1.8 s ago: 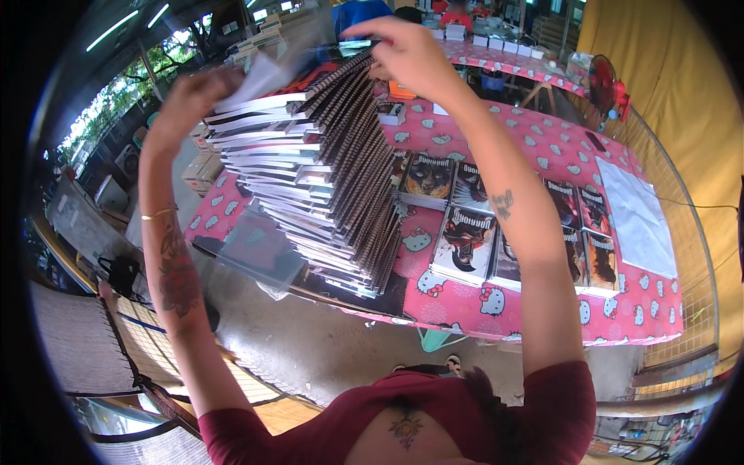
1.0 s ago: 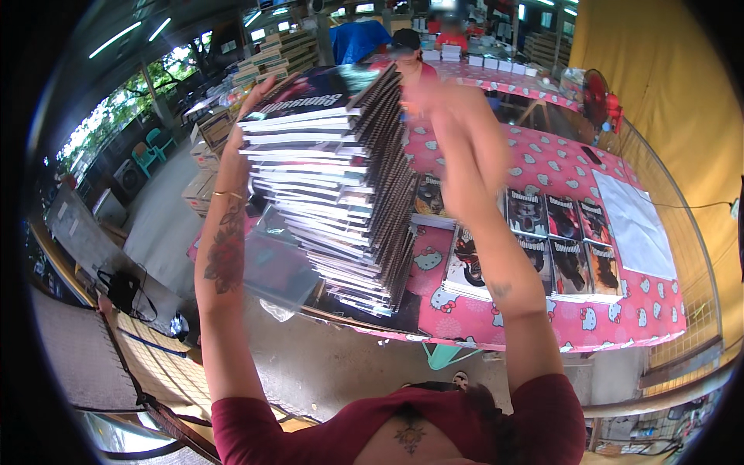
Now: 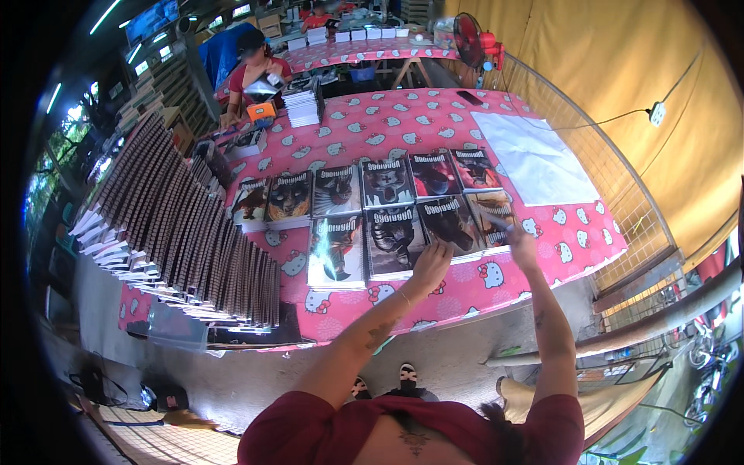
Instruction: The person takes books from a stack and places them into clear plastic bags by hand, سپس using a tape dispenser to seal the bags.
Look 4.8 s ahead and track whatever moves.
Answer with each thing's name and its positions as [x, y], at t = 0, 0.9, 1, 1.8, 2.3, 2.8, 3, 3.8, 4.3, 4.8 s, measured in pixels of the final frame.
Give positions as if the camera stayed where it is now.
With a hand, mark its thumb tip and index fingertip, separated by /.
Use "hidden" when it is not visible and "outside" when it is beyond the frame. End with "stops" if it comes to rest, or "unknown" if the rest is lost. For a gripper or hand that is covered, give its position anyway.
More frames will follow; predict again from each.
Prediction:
orange Warriors notebook: [494, 217] [98, 185] [114, 163] hidden hidden hidden hidden hidden hidden hidden
hooded warrior notebook: [451, 227] [104, 164] [77, 161] [121, 150] [121, 150] hidden hidden hidden hidden hidden
grey knight notebook: [394, 241] [394, 241] [394, 241] [396, 242] [294, 214] [118, 160] [118, 160] [118, 160] hidden hidden
red Spartan notebook: [337, 250] [337, 250] [337, 250] [338, 248] [178, 340] [71, 163] [103, 163] [103, 163] hidden hidden
gold warrior notebook: [289, 196] [289, 196] [289, 196] [289, 196] [289, 196] [289, 196] [289, 196] [138, 36] [93, 164] [137, 132]
cream Warriors notebook: [251, 201] hidden hidden hidden hidden hidden hidden hidden hidden [112, 154]
right hand: [514, 232]/[513, 229] [80, 162]/[94, 141] [84, 134]/[102, 123] [423, 246]/[425, 239] [138, 37]/[147, 11] [114, 85]/[126, 89] [252, 136]/[256, 130] [143, 27]/[163, 9] [86, 140]/[111, 126] [132, 82]/[141, 80]

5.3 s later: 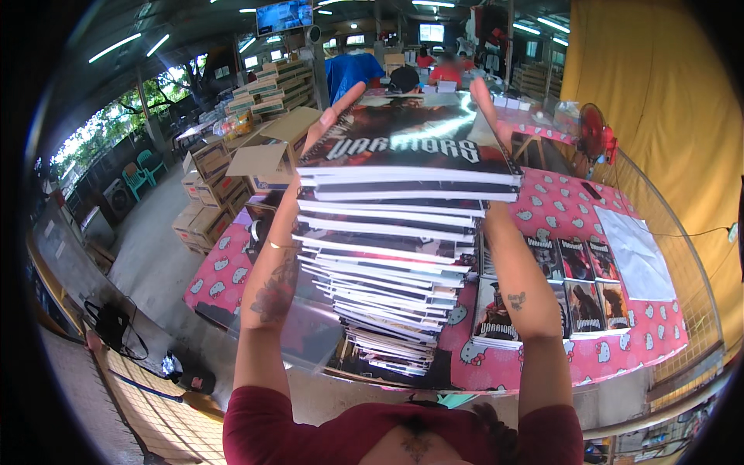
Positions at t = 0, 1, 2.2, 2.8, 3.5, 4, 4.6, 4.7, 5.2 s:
feathered chief notebook: [502, 255] [502, 255] [390, 404] [369, 103] hidden hidden hidden hidden hidden
red samurai notebook: [603, 260] [603, 260] [603, 260] [603, 260] [603, 260] [601, 261] [625, 203] [634, 178] [436, 104]
crimson ninja notebook: [575, 259] [575, 259] [575, 259] [575, 259] [575, 259] [570, 261] [580, 253] [588, 276] [227, 36]
left hand: [311, 106]/[359, 90] [509, 336]/[510, 332] [228, 406]/[225, 375] [418, 101]/[403, 89] [554, 293]/[554, 286] [549, 266]/[547, 252] [574, 269]/[571, 257] [570, 290]/[565, 270] [216, 16]/[230, 4]
right hand: [515, 123]/[477, 78] [550, 272]/[564, 266] [531, 57]/[512, 40] [479, 95]/[462, 83] [548, 277]/[555, 267] [600, 268]/[611, 258] [638, 209]/[644, 202] [650, 188]/[659, 179] [452, 80]/[437, 67]

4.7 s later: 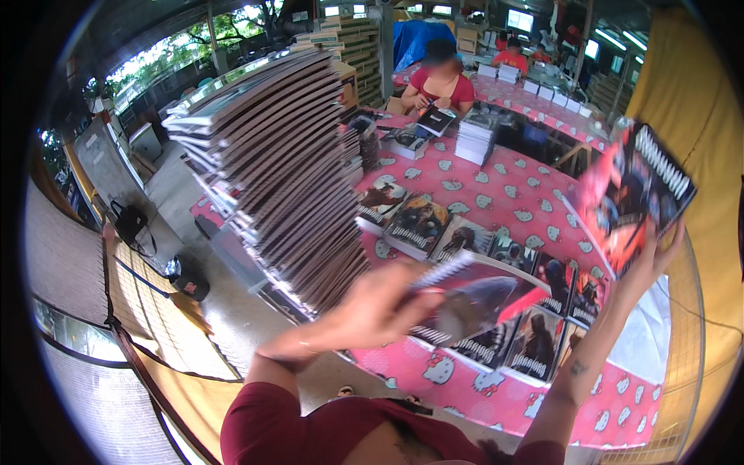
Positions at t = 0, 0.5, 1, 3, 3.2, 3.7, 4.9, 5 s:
red samurai notebook: [634, 195] [207, 77] hidden hidden hidden hidden hidden hidden
crimson ninja notebook: [477, 296] [168, 40] [266, 68] hidden hidden hidden hidden hidden
bundle of spiral notebooks: hidden hidden [270, 89] [203, 115] [235, 200] [250, 228] [267, 217] [278, 229]
clear plastic wrapping sheet: hidden hidden hidden [161, 176] [161, 176] [161, 176] [262, 220] [264, 223]
left hand: [432, 300]/[428, 269] [160, 31]/[173, 17] [213, 97]/[225, 54] [182, 100]/[195, 80] [222, 207]/[234, 185] [240, 232]/[252, 211] [258, 207]/[265, 215] [271, 219]/[272, 229]
right hand: [656, 220]/[677, 214] [269, 43]/[291, 29] [307, 111]/[306, 41] [161, 114]/[175, 73] [223, 209]/[249, 194] [245, 234]/[275, 226] [283, 272]/[313, 246] unknown

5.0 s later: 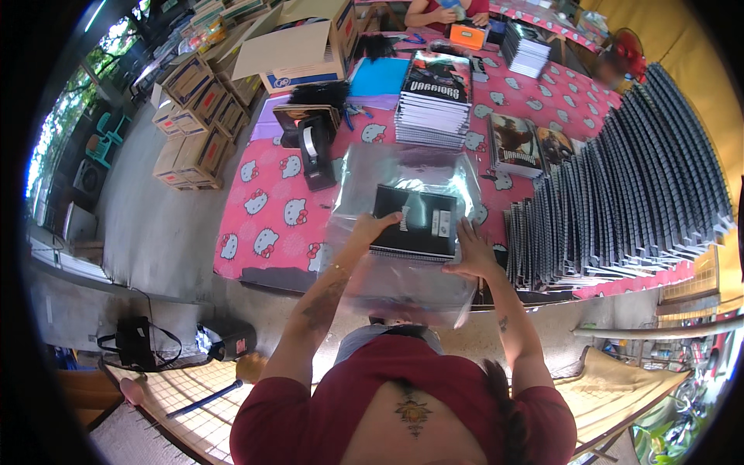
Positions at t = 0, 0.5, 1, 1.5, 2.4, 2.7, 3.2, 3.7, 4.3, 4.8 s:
clear plastic wrapping sheet: [405, 226] [407, 231] [407, 231] [404, 235] [404, 224] [406, 209] [413, 203] [409, 207] [407, 221] [405, 218]
left hand: [396, 215]/[386, 225] [398, 214]/[374, 225] [371, 217]/[368, 221] [354, 290]/[356, 280] [326, 217]/[331, 216] [330, 194]/[334, 196] [414, 169]/[414, 164] [413, 176]/[415, 168] [404, 231]/[408, 217] [406, 230]/[411, 212]

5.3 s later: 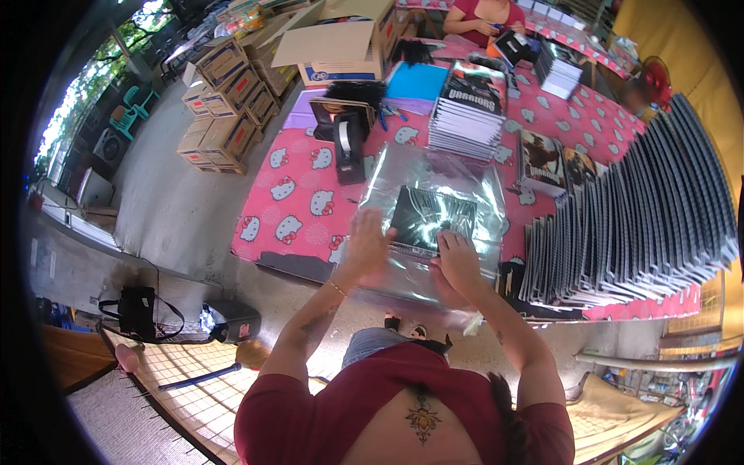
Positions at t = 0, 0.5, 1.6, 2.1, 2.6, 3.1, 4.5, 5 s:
bundle of spiral notebooks: [432, 222] [433, 221] [433, 223] [430, 222] [434, 205] [416, 217] [424, 223] [434, 221]
clear plastic wrapping sheet: [432, 223] [431, 221] [432, 225] [429, 222] [433, 200] [418, 210] [430, 212] [439, 209]
left hand: [389, 229]/[382, 211] [343, 166]/[346, 169] [429, 238]/[408, 234] [437, 263]/[443, 245] [406, 221]/[399, 185] [341, 167]/[339, 167] [443, 196]/[449, 188] [445, 199]/[446, 175]
right hand: [437, 260]/[443, 235] [440, 262]/[444, 237] [432, 255]/[439, 230] [450, 193]/[454, 195] [453, 217]/[471, 178] [436, 223]/[435, 195] [448, 250]/[442, 218] [439, 178]/[435, 167]

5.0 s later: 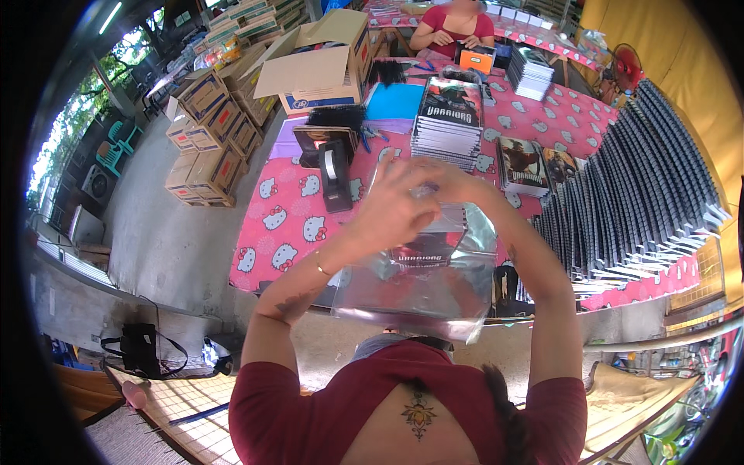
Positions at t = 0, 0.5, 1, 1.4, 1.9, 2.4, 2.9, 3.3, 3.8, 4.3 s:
left hand: [432, 213]/[431, 190] [410, 174]/[414, 167] [417, 193]/[417, 186] [412, 186]/[410, 180] [412, 180]/[411, 177] [413, 185]/[406, 182] [413, 199]/[411, 182] [410, 201]/[414, 185] [411, 202]/[416, 198] [407, 237]/[409, 216]
right hand: [424, 194]/[419, 183] [432, 190]/[429, 179] [441, 198]/[436, 194] [440, 189]/[439, 187] [432, 183]/[432, 178] [432, 170]/[433, 165] [428, 179]/[429, 159] [424, 191]/[419, 173] [418, 190]/[415, 158] [439, 236]/[435, 218]

